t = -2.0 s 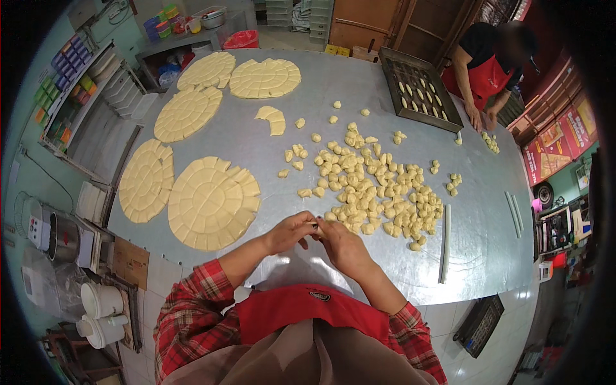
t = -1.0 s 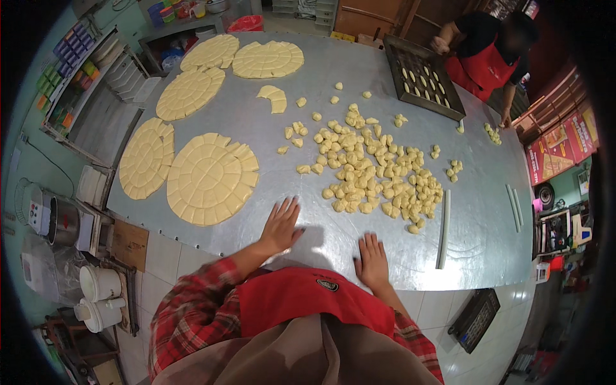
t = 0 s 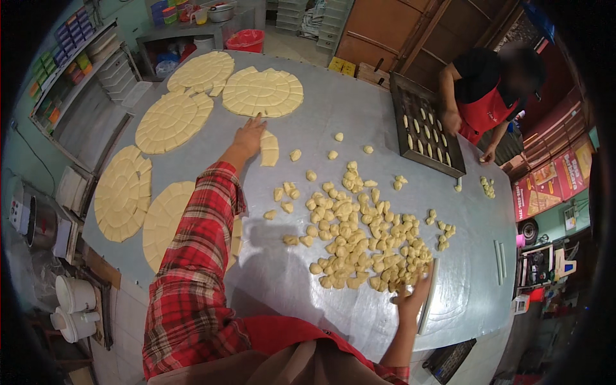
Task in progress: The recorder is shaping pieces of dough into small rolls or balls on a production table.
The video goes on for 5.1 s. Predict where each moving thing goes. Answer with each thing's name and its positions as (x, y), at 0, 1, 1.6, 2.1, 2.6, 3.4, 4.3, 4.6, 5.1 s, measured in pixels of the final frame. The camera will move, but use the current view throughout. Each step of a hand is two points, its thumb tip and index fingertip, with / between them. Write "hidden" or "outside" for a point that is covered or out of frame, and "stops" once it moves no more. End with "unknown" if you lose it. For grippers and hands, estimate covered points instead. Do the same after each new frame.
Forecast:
scored dough strip: (269, 146) (242, 197) (247, 215) (247, 215) (247, 215) (250, 210) (309, 307) (324, 318) (327, 321)
small dough piece: hidden (233, 119) (290, 313) (273, 284) hidden hidden hidden hidden hidden
left hand: (258, 137)/(264, 126) (238, 131)/(233, 124) (298, 322)/(301, 320) (274, 290)/(279, 283) (273, 277)/(278, 264) (252, 199)/(252, 187) (289, 289)/(292, 284) (307, 317)/(310, 313) (283, 318)/(290, 315)
right hand: (405, 284)/(420, 266) (317, 303)/(313, 291) (292, 326)/(297, 310) (336, 336)/(334, 331) (353, 323)/(356, 309) (379, 297)/(389, 280) (338, 319)/(336, 312) (346, 313)/(335, 314) (372, 306)/(362, 308)

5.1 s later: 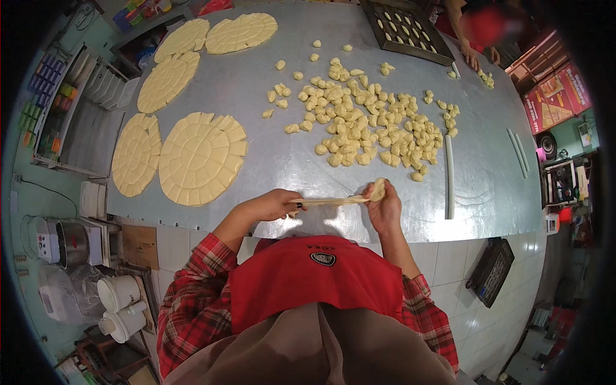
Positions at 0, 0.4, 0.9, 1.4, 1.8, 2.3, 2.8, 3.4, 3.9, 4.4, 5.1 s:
scored dough strip: (342, 200) (344, 187) (338, 195) (326, 190) (315, 195) (306, 190) (296, 205) hidden hidden hidden hidden
dough scrap: hidden hidden hidden hidden hidden hidden (368, 191) (368, 191) (368, 191) (374, 191) (327, 202)
left hand: (298, 210)/(305, 208) (329, 191)/(340, 188) (322, 198)/(325, 202) (328, 191)/(331, 196) (321, 197)/(320, 202) (303, 186)/(316, 182) (303, 206)/(306, 207) (263, 214)/(265, 201) (265, 204)/(262, 197) (376, 194)/(378, 177) (328, 210)/(325, 212)
right hand: (386, 181)/(376, 184) (368, 177)/(357, 174) (365, 178)/(358, 176) (359, 193)/(359, 164) (333, 209)/(335, 206) (361, 188)/(359, 170) (312, 210)/(298, 192) (342, 229)/(335, 215) (336, 224)/(329, 210) (438, 141)/(441, 120) (336, 214)/(331, 203)

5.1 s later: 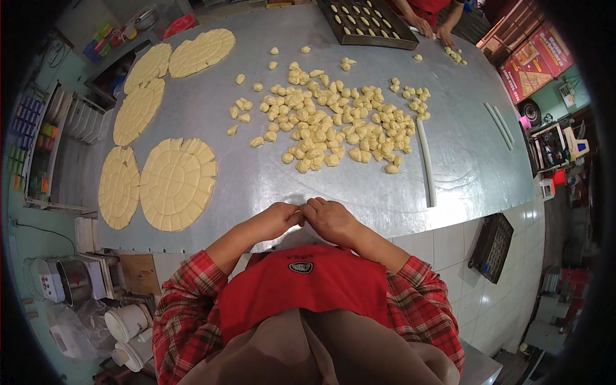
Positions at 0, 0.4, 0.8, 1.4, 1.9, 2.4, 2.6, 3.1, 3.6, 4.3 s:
white rolling pin: (427, 162) (427, 162) (427, 162) (426, 151) (362, 187) (361, 177) stops
small dough piece: hidden hidden hidden hidden hidden (208, 185) (237, 191) (264, 213) (286, 231) hidden
left hand: (302, 218)/(301, 220) (251, 220)/(252, 206) (258, 187)/(252, 170) (276, 208)/(278, 198) (219, 202)/(218, 197) (213, 185)/(204, 179) (230, 193)/(232, 179) (271, 216)/(278, 206) (273, 222)/(278, 220) (236, 173)/(228, 171)
right hand: (311, 220)/(305, 210) (356, 224)/(349, 207) (353, 201)/(347, 187) (425, 149)/(433, 136) (384, 193)/(376, 179) (341, 196)/(330, 184) (336, 197)/(327, 185) (282, 219)/(268, 203) (289, 234)/(285, 229) (413, 141)/(417, 118)

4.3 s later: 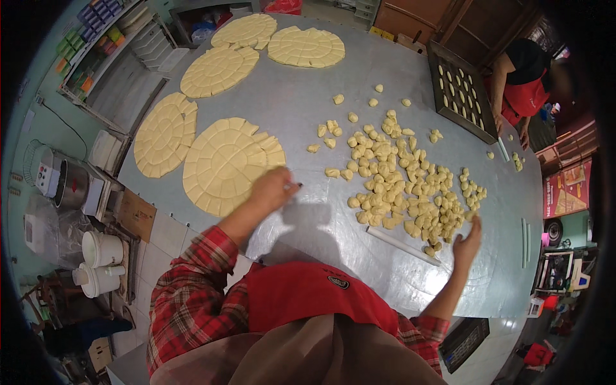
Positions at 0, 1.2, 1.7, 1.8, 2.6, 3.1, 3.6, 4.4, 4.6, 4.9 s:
small dough piece: hidden (316, 252) (316, 212) (336, 225) hidden hidden hidden hidden hidden hidden
small dough piece: hidden hidden hidden hidden (276, 161) (373, 217) (330, 252) (350, 243) (433, 232) hidden
left hand: (299, 191)/(290, 184) (319, 252)/(320, 259) (318, 212)/(326, 212) (336, 223)/(344, 213) (275, 155)/(281, 153) (362, 215)/(373, 198) (333, 256)/(330, 261) (348, 238)/(355, 225) (351, 226)/(356, 209) (268, 153)/(275, 132)
right hand: (457, 233)/(470, 216) (323, 265)/(325, 254) (350, 264)/(348, 261) (362, 245)/(364, 243) (440, 232)/(452, 214) (374, 233)/(381, 211) (339, 268)/(340, 250) (355, 253)/(355, 236) (422, 243)/(430, 231) (466, 231)/(482, 214)

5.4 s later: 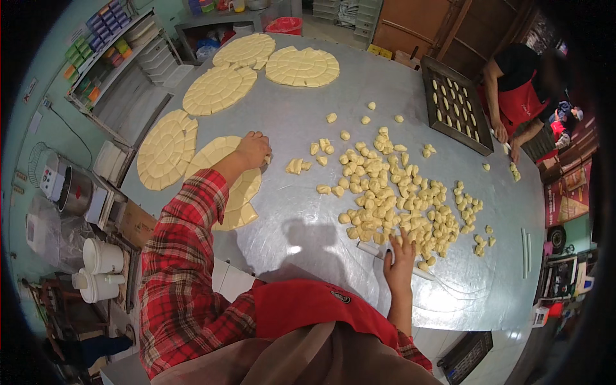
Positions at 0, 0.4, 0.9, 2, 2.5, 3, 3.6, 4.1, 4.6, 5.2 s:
small dough piece: (265, 161) (322, 200) (317, 261) hidden hidden hidden hidden hidden hidden hidden
small dough piece: hidden (258, 158) (258, 158) (260, 157) (338, 195) (311, 223) hidden hidden hidden hidden
small dough piece: hidden hidden hidden hidden hidden hidden hidden (263, 196) (329, 250) (328, 240)
left hand: (264, 162)/(267, 155) (322, 204)/(328, 198) (321, 260)/(314, 270) (257, 164)/(257, 148) (330, 203)/(332, 200) (317, 233)/(318, 237) (290, 230)/(299, 219) (255, 204)/(263, 195) (330, 257)/(333, 256) (325, 247)/(333, 229)
right hand: (394, 253)/(394, 236) (363, 251)/(360, 233) (328, 269)/(327, 261) (468, 244)/(480, 227) (359, 240)/(355, 217) (341, 275)/(341, 269) (457, 253)/(468, 231) (389, 256)/(384, 231) (332, 266)/(332, 251) (352, 266)/(347, 252)

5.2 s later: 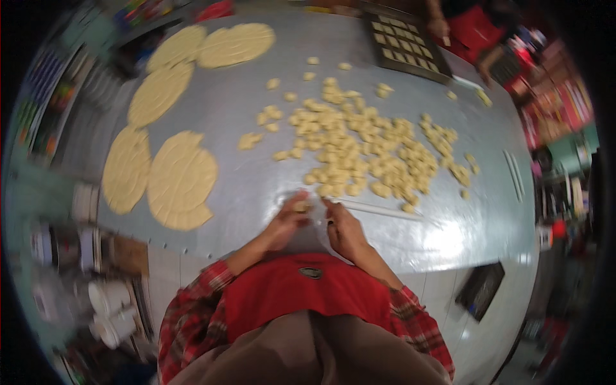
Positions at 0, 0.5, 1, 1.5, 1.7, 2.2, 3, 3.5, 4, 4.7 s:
small dough piece: hidden hidden (217, 168) (299, 211) (309, 237) (333, 196) hidden hidden hidden hidden
small dough piece: hidden hidden hidden (193, 218) (193, 218) (193, 218) (200, 229) (276, 247) (289, 211) hidden
left hand: (301, 214)/(304, 194) (217, 215)/(229, 201) (216, 175)/(213, 163) (303, 217)/(309, 216) (296, 216)/(300, 218) (334, 229)/(342, 206) (212, 228)/(210, 227) (289, 243)/(294, 243) (291, 214)/(297, 210) (194, 211)/(188, 223)
right hand: (332, 226)/(322, 214) (469, 180)/(477, 165) (461, 181)/(466, 164) (311, 224)/(305, 207) (312, 241)/(308, 235) (347, 197)/(346, 183) (322, 214)/(308, 200) (294, 251)/(276, 233) (350, 247)/(346, 232) (400, 172)/(404, 152)

